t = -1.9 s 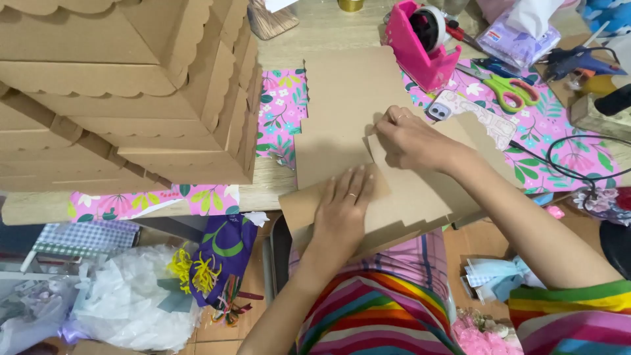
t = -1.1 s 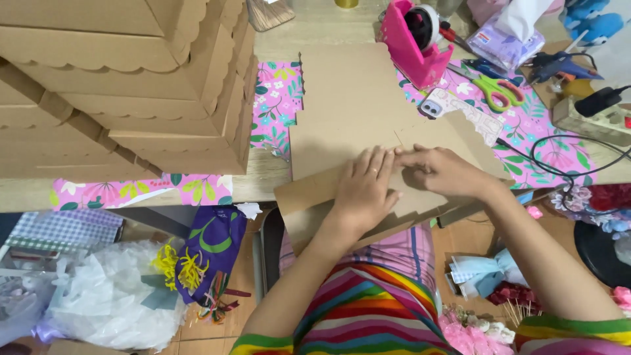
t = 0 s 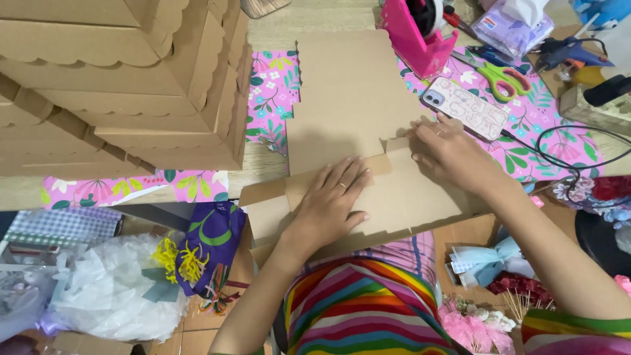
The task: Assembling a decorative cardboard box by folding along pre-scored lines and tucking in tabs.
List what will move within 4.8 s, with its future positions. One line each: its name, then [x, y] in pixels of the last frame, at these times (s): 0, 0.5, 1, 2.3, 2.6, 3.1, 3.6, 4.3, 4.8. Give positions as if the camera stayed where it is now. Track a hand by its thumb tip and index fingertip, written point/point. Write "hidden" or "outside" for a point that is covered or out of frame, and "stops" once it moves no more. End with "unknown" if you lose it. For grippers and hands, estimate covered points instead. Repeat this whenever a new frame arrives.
brown cardboard box blank with scalloped flaps: [375, 199] [369, 201] [369, 201] [369, 205] [368, 201] [398, 168] [402, 190] [401, 196] [410, 200]
left hand: [366, 217]/[369, 173] [366, 216]/[370, 173] [369, 216]/[370, 173] [369, 217]/[372, 172] [359, 199]/[366, 165] [339, 147]/[346, 142] [376, 179]/[365, 167] [362, 144]/[359, 130] [392, 127]/[372, 115]
right hand: [418, 161]/[417, 139] [427, 178]/[397, 164] [473, 124]/[464, 105] [451, 152]/[450, 145] [469, 153]/[472, 124] [507, 165]/[489, 148] [439, 156]/[444, 126] [450, 119]/[457, 94] [456, 123]/[453, 92]

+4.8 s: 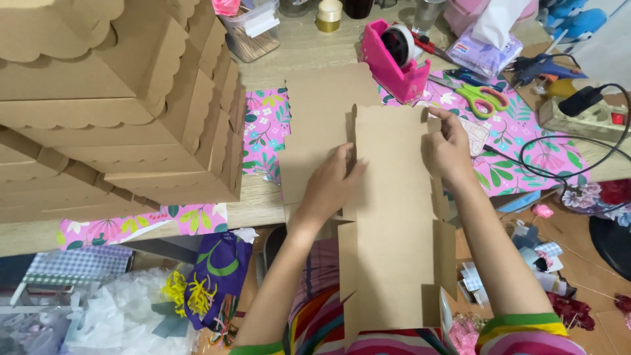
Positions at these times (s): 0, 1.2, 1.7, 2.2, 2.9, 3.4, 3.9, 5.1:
brown cardboard box blank with scalloped flaps: [394, 219] [394, 223] [394, 224] [393, 229] [383, 234] [379, 262] [432, 267] [449, 271]
left hand: [364, 154]/[349, 143] [349, 136]/[353, 124] [349, 131]/[363, 131] [343, 132]/[368, 129] [436, 172]/[431, 154] [438, 196]/[434, 195] [442, 195]/[437, 199] [426, 207]/[423, 207]
right hand: [432, 143]/[427, 114] [441, 133]/[443, 114] [440, 133]/[441, 115] [449, 138]/[446, 123] [458, 167]/[443, 138] [450, 192]/[454, 153] [477, 190]/[460, 189] [474, 202]/[477, 203]

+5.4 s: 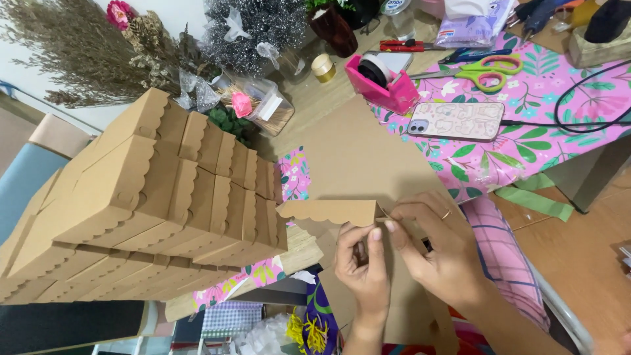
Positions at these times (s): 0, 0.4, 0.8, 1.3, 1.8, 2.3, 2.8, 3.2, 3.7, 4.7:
brown cardboard box blank with scalloped flaps: [394, 288] [397, 290] [398, 292] [395, 291] [384, 286] [358, 298] [379, 259] [353, 273] [318, 305] [315, 309]
left hand: [373, 232]/[374, 231] [372, 233]/[373, 234] [378, 232]/[378, 230] [373, 226]/[371, 227] [360, 219]/[363, 224] [335, 218]/[340, 225] [281, 260]/[295, 251] [277, 237]/[272, 229] [285, 252]/[285, 251] [280, 268]/[279, 268]
right hand: [392, 221]/[395, 222] [391, 222]/[392, 223] [391, 220]/[391, 223] [390, 223]/[391, 225] [374, 233]/[368, 221] [362, 246]/[347, 227] [393, 178]/[387, 159] [385, 188]/[382, 164] [313, 258]/[316, 249] [328, 257]/[330, 253]

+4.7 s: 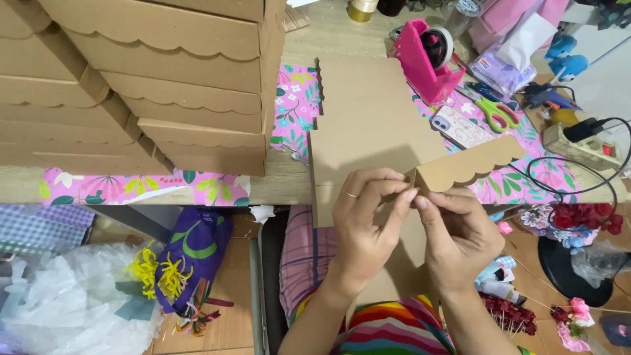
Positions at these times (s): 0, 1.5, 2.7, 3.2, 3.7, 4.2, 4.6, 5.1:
brown cardboard box blank with scalloped flaps: [409, 251] [404, 249] [406, 247] [412, 230] [393, 209] [389, 209] [388, 161] [410, 176]
left hand: [411, 187]/[405, 187] [410, 177]/[407, 178] [411, 171]/[408, 139] [366, 151]/[378, 121] [365, 155]/[354, 140] [354, 173]/[356, 164] [348, 119]/[345, 118] [338, 212]/[347, 185]
right hand: [420, 198]/[432, 196] [414, 193]/[424, 191] [416, 181]/[413, 178] [387, 191]/[381, 180] [442, 191]/[451, 174] [463, 191]/[455, 178] [495, 198]/[458, 180] [474, 230]/[468, 195]

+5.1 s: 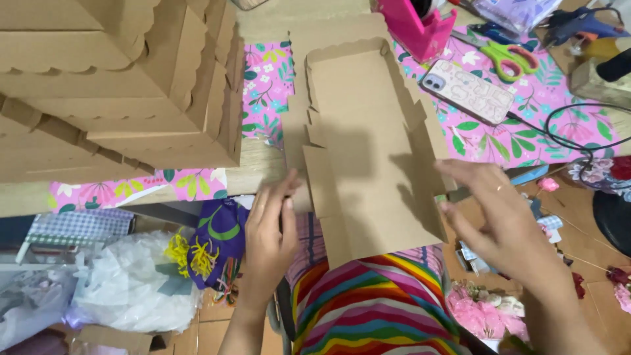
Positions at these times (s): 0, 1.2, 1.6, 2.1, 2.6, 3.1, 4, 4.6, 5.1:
brown cardboard box blank with scalloped flaps: [370, 153] [370, 137] [377, 125] [388, 125] [394, 115] [399, 113] [407, 108] stops
left hand: [286, 201]/[296, 171] [363, 213]/[334, 175] [344, 200]/[371, 172] [464, 231]/[417, 193] [449, 189]/[437, 178] [440, 172]/[432, 174] [445, 171]/[431, 181] [442, 176]/[442, 178] [444, 174]/[443, 167]
right hand: [443, 207]/[436, 168] [363, 222]/[363, 212] [479, 173]/[464, 174] [444, 178]/[442, 169] [436, 174]/[439, 168] [450, 183]/[442, 187] [441, 176]/[437, 182] [441, 173]/[433, 180] [438, 179]/[433, 181]

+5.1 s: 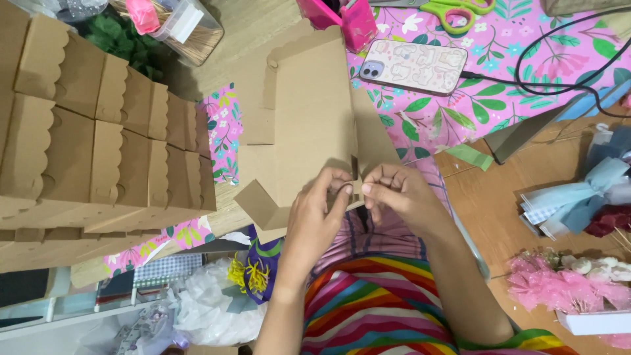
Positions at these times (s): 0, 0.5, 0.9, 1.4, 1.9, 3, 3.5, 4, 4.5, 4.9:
brown cardboard box blank with scalloped flaps: [309, 128] [304, 133] [284, 140] [265, 153] [267, 161] [257, 171] [259, 177] [270, 169] [285, 171] [298, 167]
left hand: [348, 189]/[350, 180] [337, 190]/[346, 185] [211, 223]/[214, 205] [225, 209]/[239, 201] [251, 220]/[262, 221] [274, 232]/[279, 242] [263, 233]/[278, 243] [277, 239]/[268, 221] [283, 239]/[272, 208] [289, 239]/[273, 207]
right hand: [361, 188]/[362, 190] [349, 189]/[357, 189] [348, 202]/[349, 193] [237, 246]/[243, 235] [283, 209]/[275, 192] [290, 231]/[294, 219] [287, 227]/[286, 218] [293, 232]/[296, 235] [286, 238]/[297, 243] [288, 234]/[294, 240]

